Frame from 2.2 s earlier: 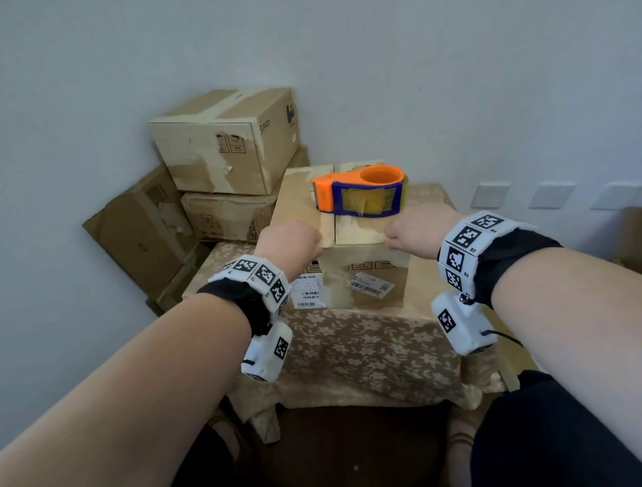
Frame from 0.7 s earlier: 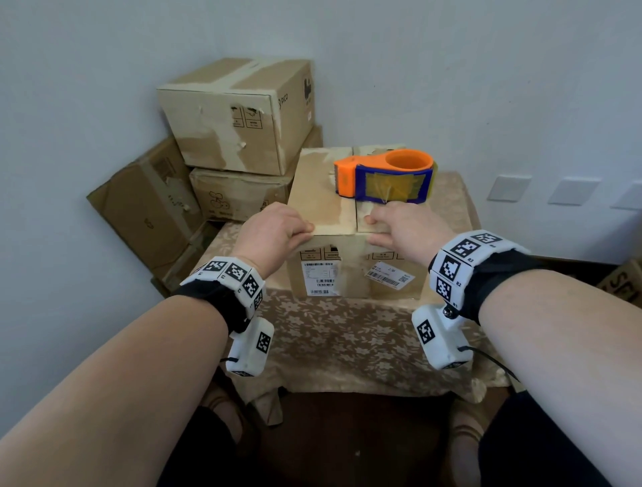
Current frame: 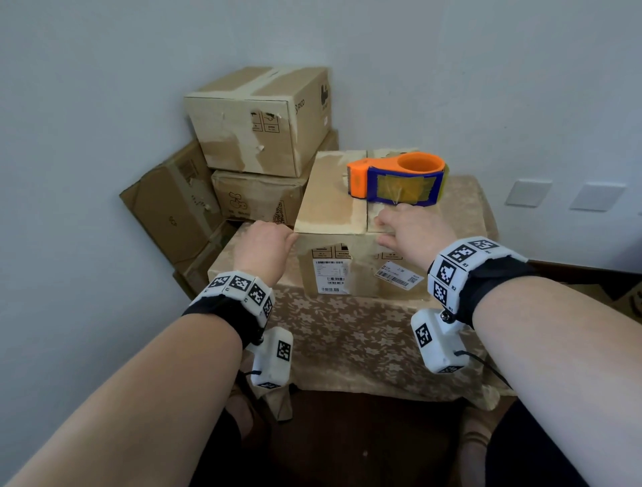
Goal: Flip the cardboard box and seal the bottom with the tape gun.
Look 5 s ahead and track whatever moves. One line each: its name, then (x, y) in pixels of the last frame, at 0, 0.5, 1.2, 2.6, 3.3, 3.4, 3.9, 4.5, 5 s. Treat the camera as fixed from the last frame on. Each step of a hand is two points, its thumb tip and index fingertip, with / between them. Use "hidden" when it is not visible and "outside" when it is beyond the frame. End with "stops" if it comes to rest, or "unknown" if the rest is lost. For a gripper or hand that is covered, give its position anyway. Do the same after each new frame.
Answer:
cardboard box with white shipping labels: (365, 223) (365, 223) (399, 227) (399, 200) (429, 225) (429, 225) (416, 223) (394, 225) (398, 237)
orange and blue tape gun: (399, 180) (399, 180) (441, 174) (423, 141) (434, 148) (434, 148) (419, 147) (392, 150) (375, 166)
left hand: (294, 229)/(284, 248) (294, 249)/(293, 262) (357, 250)/(376, 240) (329, 191)/(323, 202) (382, 222)/(388, 218) (365, 210)/(369, 202) (340, 189)/(331, 174) (329, 207)/(321, 197) (345, 251)/(339, 211)
right hand: (375, 236)/(378, 224) (377, 236)/(380, 226) (400, 233)/(430, 231) (481, 216)/(467, 199) (447, 212)/(466, 216) (437, 219)/(462, 218) (436, 218)/(460, 193) (443, 213)/(442, 205) (419, 268)/(451, 210)

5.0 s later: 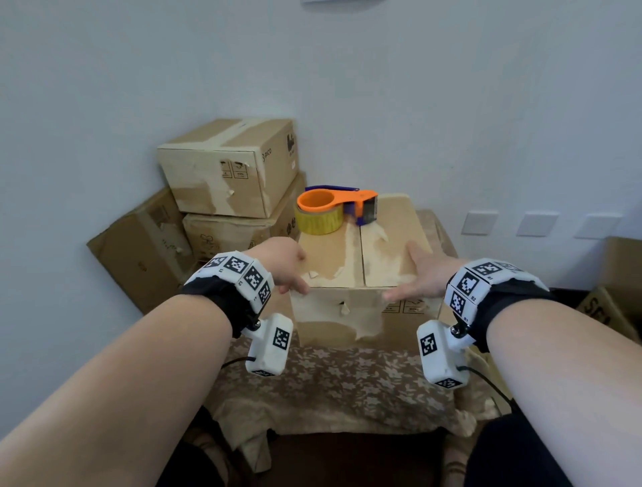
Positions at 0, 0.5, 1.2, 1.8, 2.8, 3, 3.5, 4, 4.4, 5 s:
orange and blue tape gun: (335, 209) (334, 210) (334, 210) (334, 210) (340, 205) (339, 207) (356, 191) (364, 190) (378, 212) (361, 215)
left hand: (311, 288)/(305, 250) (313, 292)/(311, 254) (333, 282)/(310, 260) (333, 282)/(310, 260) (318, 217)/(318, 203) (318, 222)/(312, 223) (320, 183)/(329, 197) (337, 191)/(348, 207) (312, 161)/(330, 193) (302, 198)/(304, 197)
right hand: (379, 300)/(406, 244) (375, 302)/(406, 261) (362, 277)/(409, 243) (358, 277)/(406, 246) (391, 233)/(408, 254) (396, 234)/(405, 245) (400, 199)/(394, 223) (388, 158)/(361, 196) (378, 176)/(372, 205) (364, 184)/(357, 207)

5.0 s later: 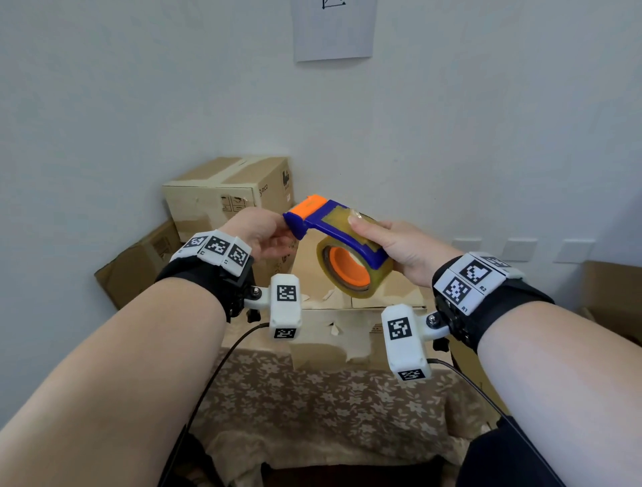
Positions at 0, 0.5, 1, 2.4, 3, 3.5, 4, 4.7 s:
orange and blue tape gun: (343, 245) (356, 254) (371, 282) (354, 299) (351, 287) stops
left hand: (294, 230)/(295, 229) (242, 229)/(245, 234) (268, 284)/(265, 295) (271, 319)/(267, 329) (282, 322)/(280, 336) (280, 330)/(279, 343) (256, 305)/(267, 322) (260, 295)/(292, 307)
right hand: (345, 219)/(342, 238) (353, 221)/(359, 237) (350, 256)/(370, 264) (348, 264)/(345, 267) (319, 327)/(304, 289) (328, 332)/(291, 305) (325, 336)/(290, 305) (322, 333)/(290, 306)

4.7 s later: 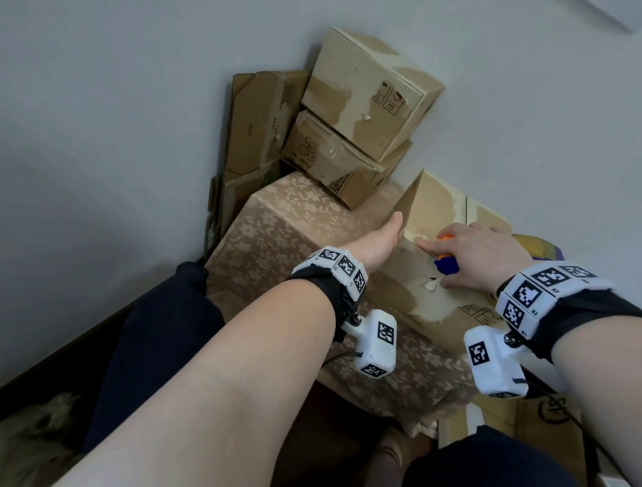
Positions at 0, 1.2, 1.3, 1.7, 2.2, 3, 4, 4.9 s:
cardboard box with white shipping labels: (445, 257) (434, 255) (430, 253) (424, 249) (426, 246) (437, 247) (451, 247) (415, 239)
orange and blue tape gun: (498, 255) (480, 242) (479, 241) (487, 246) (545, 283) (536, 305) (537, 312) (544, 322)
left hand: (410, 208)/(398, 236) (380, 205)/(393, 208) (390, 213)/(400, 215) (397, 221)/(403, 214) (392, 221)/(416, 205) (413, 259)/(427, 215) (554, 274)/(502, 290) (505, 260)/(468, 275)
right hand: (431, 278)/(410, 235) (471, 227)/(486, 204) (490, 203)/(486, 202) (501, 211)/(511, 232) (559, 255)/(554, 267) (555, 283)/(541, 295) (558, 294)/(537, 298) (562, 305)/(547, 315)

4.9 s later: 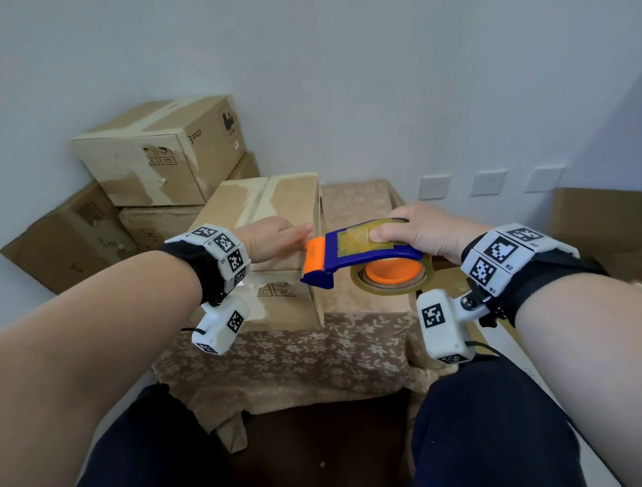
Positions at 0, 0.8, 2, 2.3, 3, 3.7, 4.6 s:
cardboard box with white shipping labels: (261, 251) (257, 238) stops
orange and blue tape gun: (369, 256) (358, 276) (359, 285) (374, 293) (376, 307) (357, 298) (373, 264)
left hand: (311, 225)/(307, 254) (304, 254)/(319, 253) (310, 260)/(304, 234) (297, 259)/(302, 234) (301, 262)/(301, 232) (287, 275)/(304, 230) (295, 281)/(308, 234)
right hand: (363, 235)/(375, 243) (354, 255)/(369, 270) (361, 267)/(360, 278) (377, 269)/(374, 281) (368, 279)/(381, 301) (339, 263)/(367, 277) (367, 249)/(377, 255)

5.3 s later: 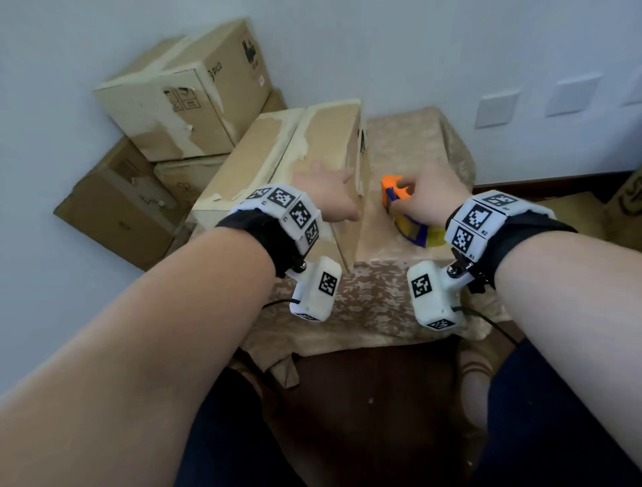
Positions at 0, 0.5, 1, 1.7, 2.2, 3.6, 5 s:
orange and blue tape gun: (411, 213) (390, 232) (390, 232) (390, 232) (390, 232) hidden hidden
left hand: (357, 217)/(351, 168) (286, 238)/(305, 187) (302, 210)/(308, 188) (304, 214)/(309, 187) (309, 199)/(325, 180) (218, 220)/(230, 184) (242, 223)/(244, 180)
right hand: (394, 205)/(397, 190) (343, 212)/(311, 181) (336, 234)/(306, 186) (316, 242)/(308, 191) (328, 206)/(325, 176) (252, 224)/(252, 195) (228, 205)/(249, 191)

